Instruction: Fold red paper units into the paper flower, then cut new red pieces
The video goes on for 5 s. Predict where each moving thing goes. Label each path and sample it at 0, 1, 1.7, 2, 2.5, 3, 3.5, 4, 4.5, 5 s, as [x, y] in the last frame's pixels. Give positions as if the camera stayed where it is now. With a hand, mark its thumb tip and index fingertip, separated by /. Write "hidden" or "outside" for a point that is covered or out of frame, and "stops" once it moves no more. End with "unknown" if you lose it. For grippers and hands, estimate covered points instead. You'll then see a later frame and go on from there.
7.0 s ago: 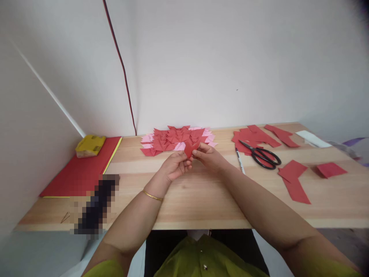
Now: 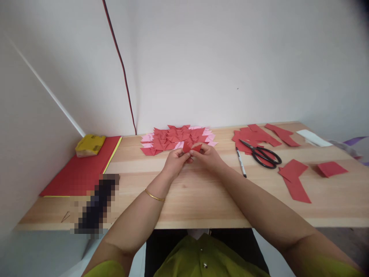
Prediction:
left hand: [193, 153]/[192, 153] [189, 151]/[187, 154] [191, 152]/[190, 151] [191, 152]/[190, 151] [192, 152]/[191, 153] [194, 155]/[191, 159] [193, 156]/[191, 159] [194, 157]/[190, 161] [190, 153]/[189, 151] [189, 152]/[187, 146]
right hand: [191, 151]/[192, 152] [191, 150]/[191, 157] [191, 151]/[190, 152] [191, 151]/[193, 154] [191, 150]/[194, 153] [192, 150]/[193, 154] [192, 151]/[195, 156] [192, 150]/[194, 155] [196, 148]/[196, 148] [198, 142]/[193, 142]

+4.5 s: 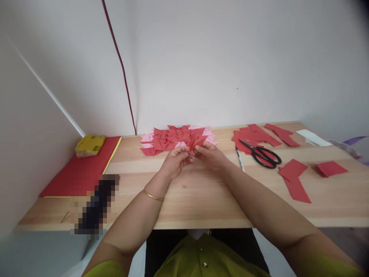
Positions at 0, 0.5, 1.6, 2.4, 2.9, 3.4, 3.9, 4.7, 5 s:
left hand: [190, 153]/[189, 151] [189, 152]/[187, 146] [191, 152]/[190, 154] [192, 153]/[188, 160] stops
right hand: [196, 148]/[196, 148] [198, 142]/[193, 142] [192, 151]/[192, 151] [191, 152]/[191, 151] [190, 152]/[193, 153] [191, 152]/[191, 151] [191, 151]/[190, 151] [193, 148]/[196, 155] [191, 151]/[191, 152]

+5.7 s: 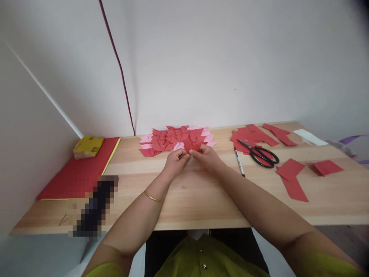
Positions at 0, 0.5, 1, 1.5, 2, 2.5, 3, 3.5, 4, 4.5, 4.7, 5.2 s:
left hand: [190, 155]/[189, 159] [189, 152]/[188, 153] [186, 148]/[187, 153] [188, 153]/[188, 154] [188, 154]/[187, 154] [189, 152]/[188, 152] [186, 155]/[189, 156] [191, 154]/[190, 158] [188, 154]/[186, 157] [187, 153]/[182, 156] [186, 153]/[183, 156] [189, 156]/[184, 157]
right hand: [190, 151]/[191, 153] [189, 153]/[188, 154] [189, 153]/[189, 155] [190, 154]/[190, 154] [193, 156]/[190, 155] [190, 153]/[191, 153] [190, 156]/[192, 156] [189, 154]/[192, 154] [193, 145]/[192, 149] [193, 146]/[192, 145] [193, 152]/[194, 136] [192, 155]/[189, 155]

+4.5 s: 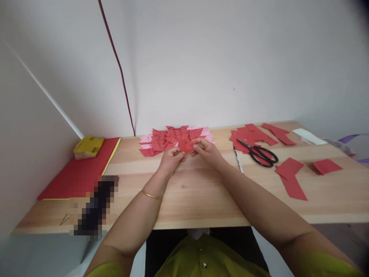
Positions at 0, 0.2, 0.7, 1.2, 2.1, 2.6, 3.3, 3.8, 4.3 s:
left hand: [186, 153]/[182, 156] [186, 153]/[183, 155] [188, 155]/[184, 156] [189, 157]/[186, 158] [192, 155]/[187, 159] [193, 155]/[190, 153] [191, 155]/[188, 153] [190, 154]/[186, 152] [191, 155]/[187, 149]
right hand: [192, 146]/[192, 145] [193, 151]/[193, 136] [192, 155]/[189, 155] [192, 155]/[191, 155] [192, 153]/[196, 149] [191, 154]/[194, 148] [195, 145]/[191, 145] [193, 147]/[192, 146] [192, 149]/[195, 151]

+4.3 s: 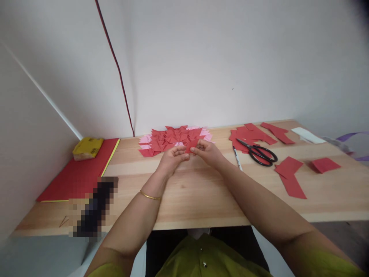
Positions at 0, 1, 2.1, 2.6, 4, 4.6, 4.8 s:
folded red paper unit: [190, 145] [192, 157] [191, 149] stops
left hand: [191, 155]/[187, 149] [188, 155]/[188, 154] [186, 151]/[187, 157] [188, 152]/[189, 157] [192, 154]/[192, 154] [192, 156]/[191, 160] [190, 155]/[190, 159]

